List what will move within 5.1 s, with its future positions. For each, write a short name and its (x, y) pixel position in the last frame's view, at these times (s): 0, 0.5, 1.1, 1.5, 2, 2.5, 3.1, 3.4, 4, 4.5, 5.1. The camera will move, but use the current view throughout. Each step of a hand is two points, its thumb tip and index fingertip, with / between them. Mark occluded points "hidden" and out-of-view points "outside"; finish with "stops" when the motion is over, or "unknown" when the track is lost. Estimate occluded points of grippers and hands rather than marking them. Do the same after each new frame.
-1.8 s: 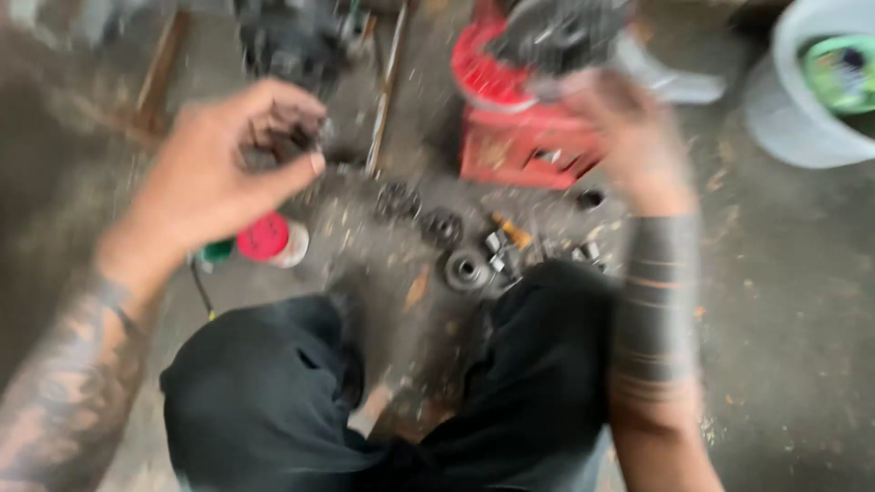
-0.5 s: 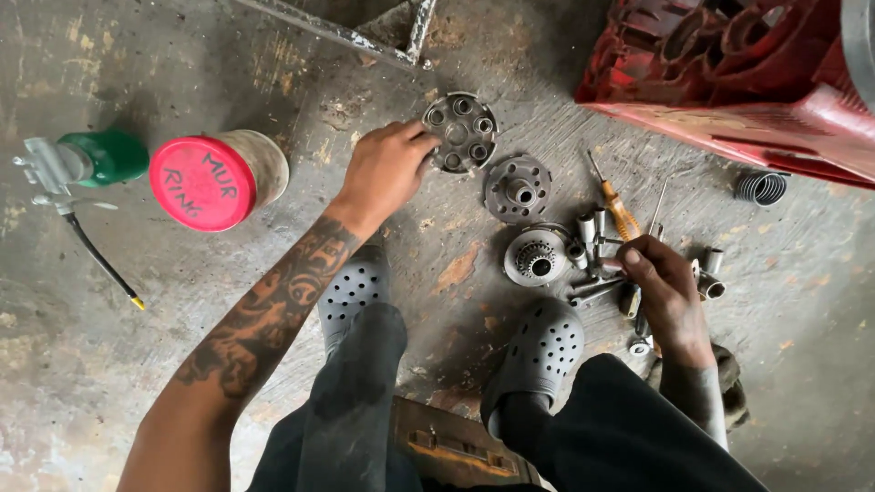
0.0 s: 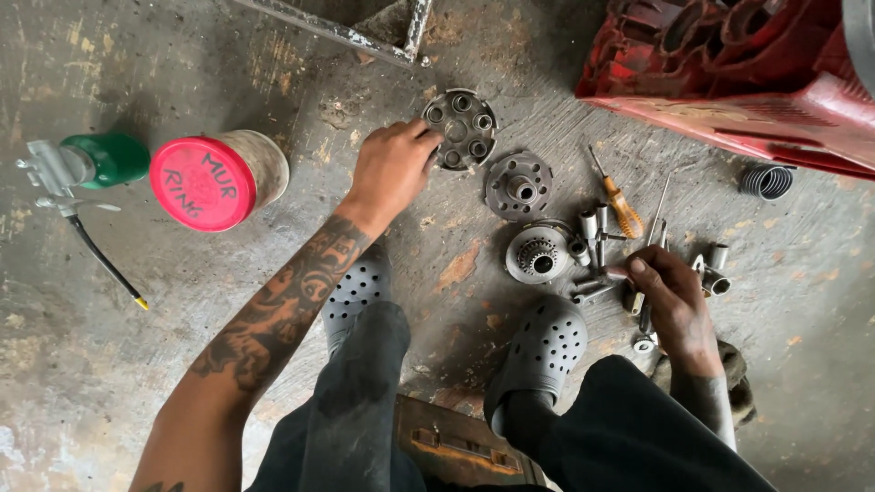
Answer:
red-handled brush: (618, 273) (604, 274) (600, 267) (613, 245) outside hidden outside outside outside outside outside
left hand: (430, 159)/(433, 146) (430, 156)/(433, 143) (386, 169)/(397, 136) (417, 183)/(405, 166) unknown
right hand: (632, 262)/(623, 275) (622, 263)/(615, 274) (614, 257)/(609, 270) (635, 235)/(630, 251) unknown

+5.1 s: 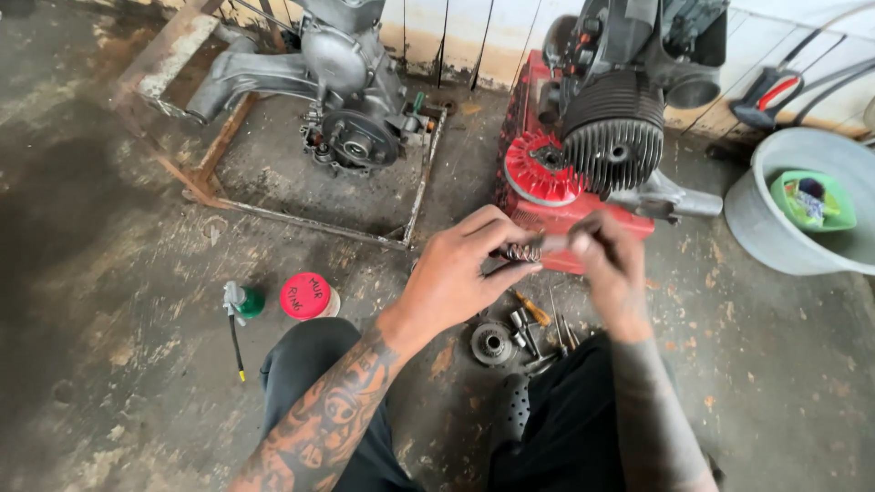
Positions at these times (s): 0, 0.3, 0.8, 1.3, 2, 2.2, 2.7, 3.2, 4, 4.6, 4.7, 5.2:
red-handled brush: (567, 242) (569, 241) (559, 264) (583, 239) (567, 262) (587, 247) (593, 229) (579, 255) (573, 266) (572, 267) (593, 239) (577, 261)
small metal coil spring: (522, 251) (526, 253) (525, 255) (528, 256) (523, 259) (528, 256) (528, 250) (529, 240) (533, 252) (544, 253) stops
left hand: (530, 272)/(531, 243) (532, 272)/(532, 246) (535, 274)/(534, 250) (533, 277)/(535, 252) (539, 275)/(536, 250) (534, 272)/(538, 249) (533, 268)/(537, 242) (530, 249)/(537, 224) (529, 253)/(535, 236) (534, 264)/(536, 234) (537, 263)/(540, 225) (534, 269)/(538, 246)
right hand: (578, 242)/(572, 246) (579, 239)/(574, 244) (575, 249)/(572, 251) (585, 239)/(578, 245) (582, 247)/(575, 251) (585, 244)/(578, 247) (600, 234)/(594, 240) (590, 253)/(585, 248) (588, 250)/(587, 248) (588, 254)/(587, 248) (602, 240)/(600, 238) (590, 256)/(590, 249)

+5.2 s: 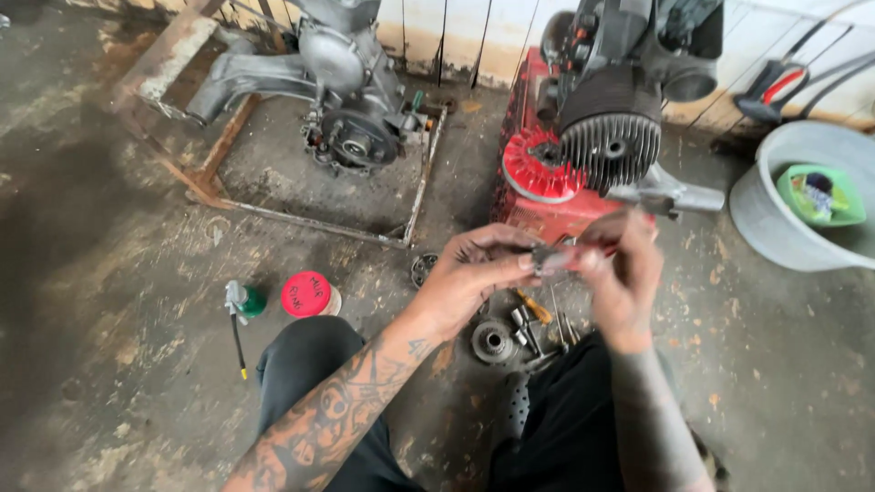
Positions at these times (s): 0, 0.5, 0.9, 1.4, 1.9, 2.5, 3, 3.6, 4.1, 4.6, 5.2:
small metal coil spring: (539, 256) (531, 249) (529, 246) (529, 245) (523, 242) (523, 248) (509, 248) (517, 261) (511, 254) (519, 249) (526, 247)
left hand: (530, 265)/(534, 242) (521, 255)/(521, 239) (520, 252)/(518, 242) (520, 246)/(529, 225) (515, 260)/(523, 240) (514, 244)/(517, 233) (500, 235)/(508, 235) (511, 249)/(504, 255) (509, 241)/(513, 241) (508, 250)/(521, 236) (514, 253)/(526, 238)
right hand: (586, 251)/(588, 244) (576, 266)/(581, 253) (577, 254)/(584, 241) (579, 257)/(583, 245) (582, 267)/(587, 252) (571, 246)/(572, 243) (563, 251)/(571, 246) (557, 257)/(566, 249) (565, 246)/(575, 241) (563, 250)/(575, 244) (577, 253)/(582, 244)

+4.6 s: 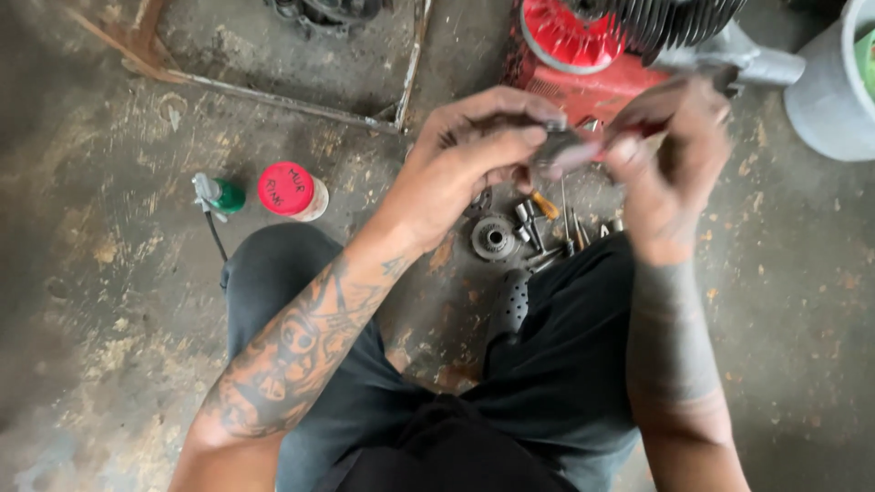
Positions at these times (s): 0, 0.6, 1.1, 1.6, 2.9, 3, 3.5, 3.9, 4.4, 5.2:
red-handled brush: (599, 148) (614, 146) (619, 142) (613, 160) (656, 113) (633, 150) (647, 129) (603, 154) (603, 161) (625, 144)
small metal coil spring: (550, 139) (559, 136) (564, 151) (565, 138) (563, 141) (563, 145) (561, 126) (558, 131) (541, 122) (535, 117)
left hand: (533, 141)/(553, 118) (541, 146)/(558, 120) (550, 155)/(560, 132) (547, 148)/(561, 134) (536, 148)/(553, 125) (537, 150)/(555, 126) (533, 146)/(541, 131) (531, 146)/(533, 127) (523, 137)/(517, 128) (525, 135)/(524, 102)
right hand: (609, 139)/(623, 128) (630, 143)/(634, 128) (628, 137)/(638, 131) (629, 153)/(636, 138) (667, 121)/(657, 113) (645, 140)/(640, 129) (633, 130)/(647, 122) (615, 142)/(628, 125) (608, 166)/(637, 129) (621, 151)/(651, 118)

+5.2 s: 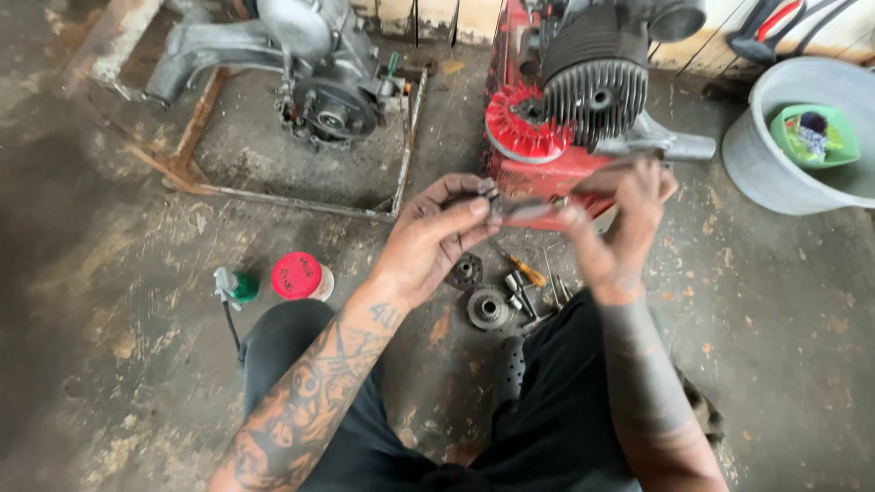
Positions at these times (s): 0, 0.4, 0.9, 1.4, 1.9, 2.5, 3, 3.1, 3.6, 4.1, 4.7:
red-handled brush: (552, 208) (544, 213) (544, 219) (560, 208) (566, 190) (548, 204) (554, 200) (544, 213) (550, 197) stops
small metal coil spring: (488, 195) (496, 201) (499, 219) (498, 220) (494, 211) (491, 212) (497, 213) (496, 213) (497, 223) (487, 215) (486, 214)
left hand: (481, 208)/(480, 186) (482, 212)/(491, 183) (484, 221)/(499, 192) (499, 240)/(490, 195) (490, 232)/(476, 177) (489, 227)/(468, 150) (494, 226)/(474, 151) (496, 231)/(473, 151) (503, 240)/(480, 164) (490, 234)/(483, 172) (473, 209)/(477, 212)
right hand: (547, 212)/(569, 189) (548, 203)/(560, 195) (557, 198)/(554, 202) (564, 206)/(566, 206) (572, 192)/(567, 198) (550, 204)/(557, 203) (555, 197)/(562, 197) (546, 208)/(555, 205) (548, 195)/(560, 193) stops

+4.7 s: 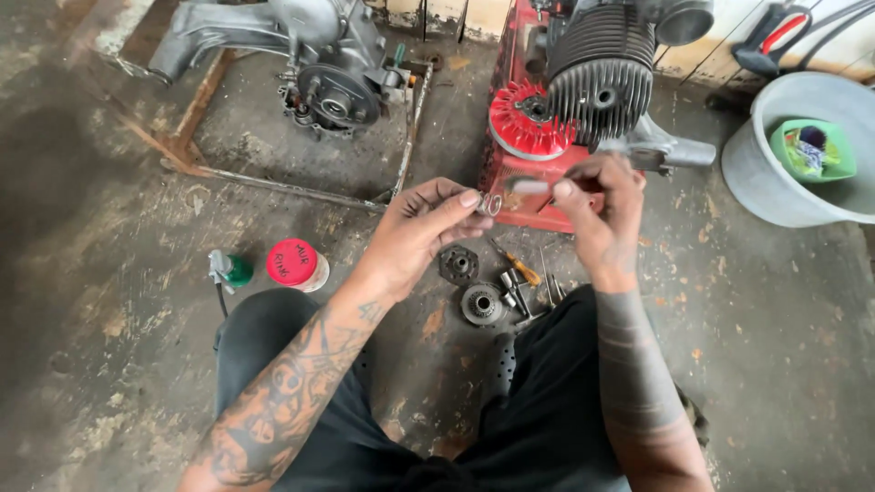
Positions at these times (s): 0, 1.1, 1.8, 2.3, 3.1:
red-handled brush: (550, 187) (502, 244) (504, 263) (489, 268) (429, 221)
small metal coil spring: (487, 204) (478, 278) (485, 285) (453, 259) (421, 232)
left hand: (474, 197)/(478, 202) (466, 290)/(481, 272) (348, 239)/(348, 212) (377, 234)/(379, 224) (379, 251)/(379, 241)
right hand: (554, 187)/(563, 190) (492, 265)/(477, 278) (484, 293)/(488, 278) (478, 295)/(483, 281) (423, 238)/(429, 229)

